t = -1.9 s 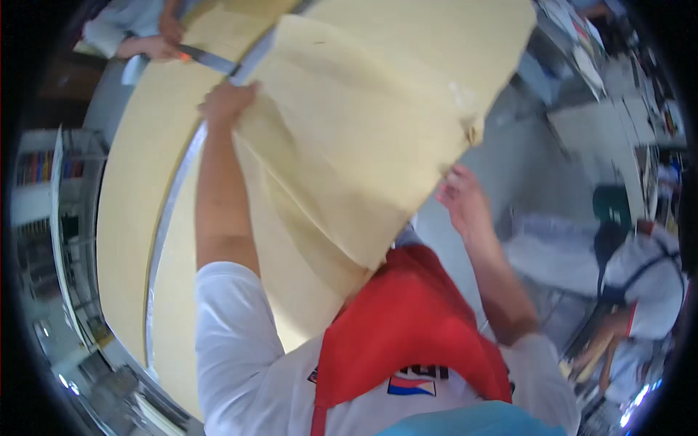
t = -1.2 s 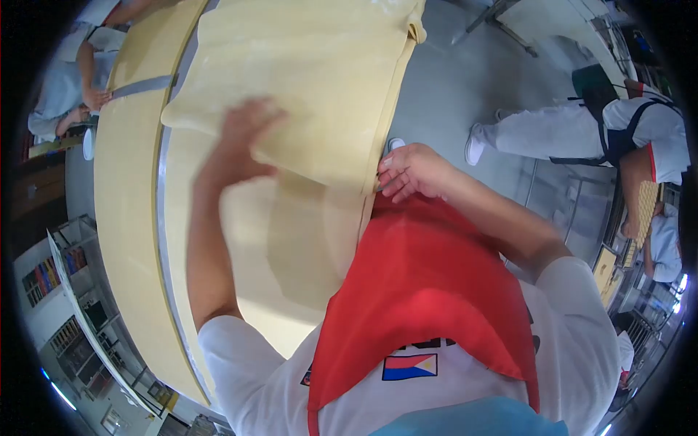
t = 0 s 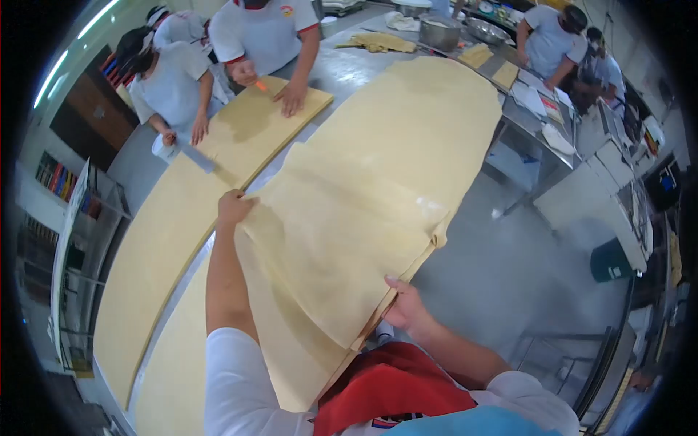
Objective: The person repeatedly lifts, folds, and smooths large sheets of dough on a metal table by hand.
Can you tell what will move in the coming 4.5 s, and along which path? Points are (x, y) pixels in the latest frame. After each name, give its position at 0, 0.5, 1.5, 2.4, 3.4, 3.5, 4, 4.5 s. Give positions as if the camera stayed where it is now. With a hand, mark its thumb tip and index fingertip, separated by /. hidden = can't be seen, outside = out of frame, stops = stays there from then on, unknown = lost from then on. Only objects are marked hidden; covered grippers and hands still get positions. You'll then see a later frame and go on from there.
large thin pale yellow dough sheet: (333, 240) (310, 259) (287, 294) (289, 292) (288, 277) (286, 283) (278, 323) (245, 358)
left hand: (257, 202)/(242, 198) (234, 192)/(230, 182) (225, 232)/(212, 232) (317, 237)/(310, 211) (294, 277)/(265, 254) (279, 280)/(243, 267) (244, 301)/(245, 300) (254, 292)/(236, 283)
right hand: (386, 276)/(373, 270) (362, 273)/(359, 260) (350, 339)/(346, 328) (410, 307)/(415, 294) (288, 191)/(295, 166) (297, 199)/(305, 173) (378, 276)/(395, 249) (330, 368)/(320, 347)

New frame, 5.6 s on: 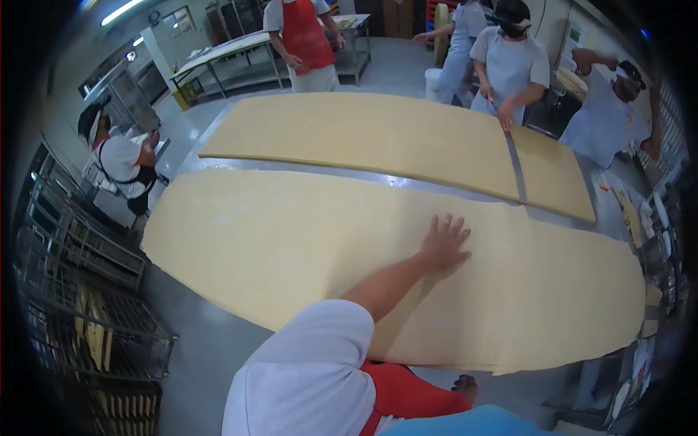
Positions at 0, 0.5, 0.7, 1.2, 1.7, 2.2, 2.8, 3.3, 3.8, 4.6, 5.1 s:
large thin pale yellow dough sheet: (404, 267) (368, 256) (365, 254) (359, 255) (394, 281) (413, 300) (472, 305) (464, 295) (469, 279) (445, 267) (414, 261)
left hand: (468, 254)/(467, 228) (420, 246)/(421, 221) (419, 245)/(418, 220) (416, 244)/(415, 220) (419, 240)/(420, 216) (470, 228)/(469, 208) (498, 260)/(516, 239) (483, 228)/(488, 211) (477, 207)/(470, 196) (415, 154)/(425, 150) (426, 174)/(422, 159)
right hand: (463, 379)/(462, 377) (445, 382)/(445, 380) (440, 385)/(441, 383) (424, 396)/(429, 392) (419, 404)/(419, 401) (465, 378)/(470, 371) (470, 364)/(488, 360) (482, 370)/(496, 363) (482, 341)/(488, 333) (434, 331)/(449, 317) (405, 315)/(410, 309)

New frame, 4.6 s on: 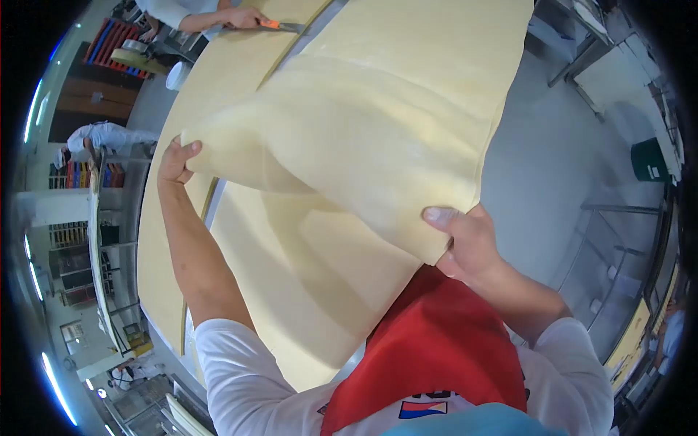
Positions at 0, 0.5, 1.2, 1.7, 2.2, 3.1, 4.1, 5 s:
large thin pale yellow dough sheet: (349, 147) (329, 182) (335, 183) (362, 163) (368, 151) (324, 217) (346, 222) (282, 275)
left hand: (201, 139)/(206, 123) (234, 129)/(220, 127) (290, 212)/(262, 212) (296, 180)/(280, 179) (303, 148)/(284, 142) (289, 186)/(259, 164) (252, 160)/(235, 158) (180, 240)/(181, 219)
right hand: (434, 209)/(423, 175) (394, 230)/(389, 214) (411, 136)/(412, 101) (319, 97)/(307, 78) (388, 146)/(374, 118) (450, 272)/(457, 246) (407, 266)/(408, 249) (341, 364)/(333, 333)

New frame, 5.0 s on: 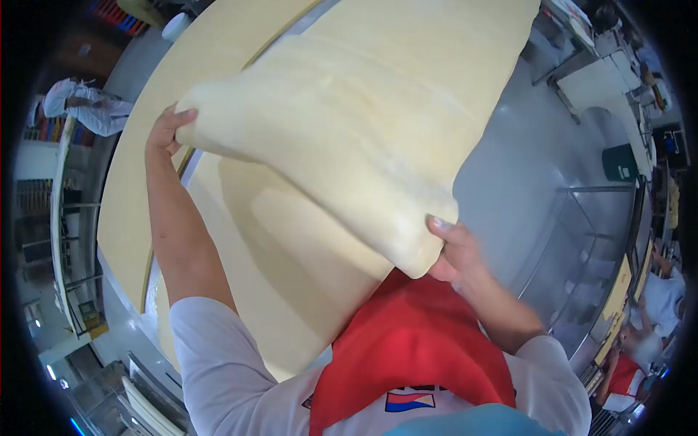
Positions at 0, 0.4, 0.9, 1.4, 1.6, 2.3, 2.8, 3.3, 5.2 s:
large thin pale yellow dough sheet: (349, 125) (325, 152) (340, 145) (340, 145) (341, 145) (335, 177) (317, 200) (262, 241) (329, 256)
left hand: (194, 106)/(198, 92) (209, 112)/(202, 107) (266, 208)/(244, 205) unknown
right hand: (435, 222)/(409, 197) (390, 236)/(381, 223) (430, 149)/(442, 116) unknown

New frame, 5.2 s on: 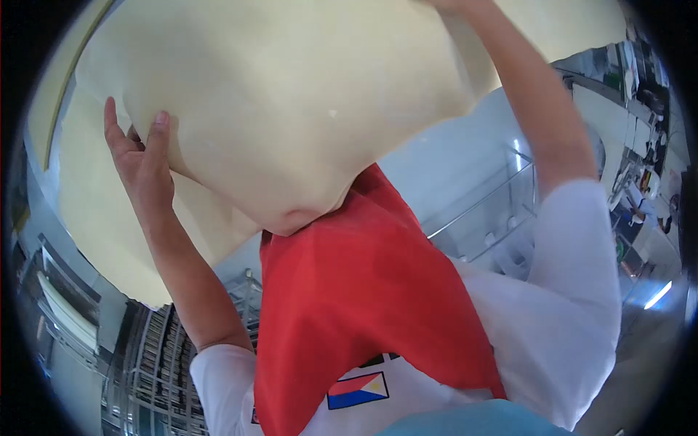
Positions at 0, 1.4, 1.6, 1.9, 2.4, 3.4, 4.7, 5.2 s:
large thin pale yellow dough sheet: (349, 71) (272, 129) (260, 131) (240, 133) (186, 124) (132, 194) (143, 134) (131, 175)
right hand: outside (282, 214)/(307, 176) unknown

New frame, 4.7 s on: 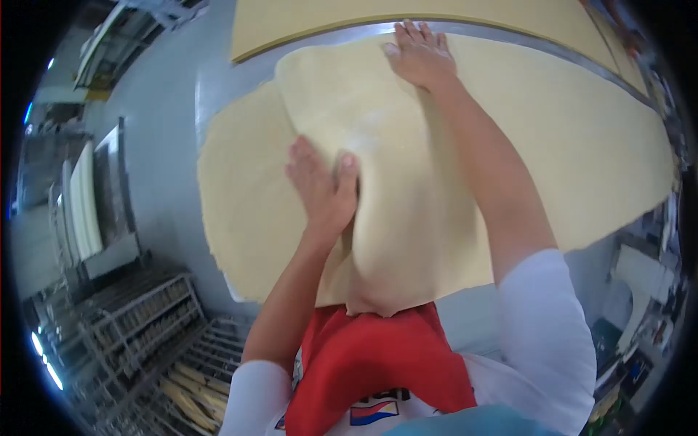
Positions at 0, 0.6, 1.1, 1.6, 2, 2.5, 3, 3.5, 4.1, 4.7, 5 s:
large thin pale yellow dough sheet: (469, 158) (461, 177) (410, 250) (395, 230) (374, 203) (402, 197) (385, 189) (362, 239) (473, 253) (489, 177) (477, 153)
left hand: (352, 163)/(300, 143) (345, 98)/(326, 86) (295, 85)/(273, 66) unknown
right hand: (394, 52)/(405, 27) (446, 284)/(454, 258) (364, 310)/(390, 294) unknown

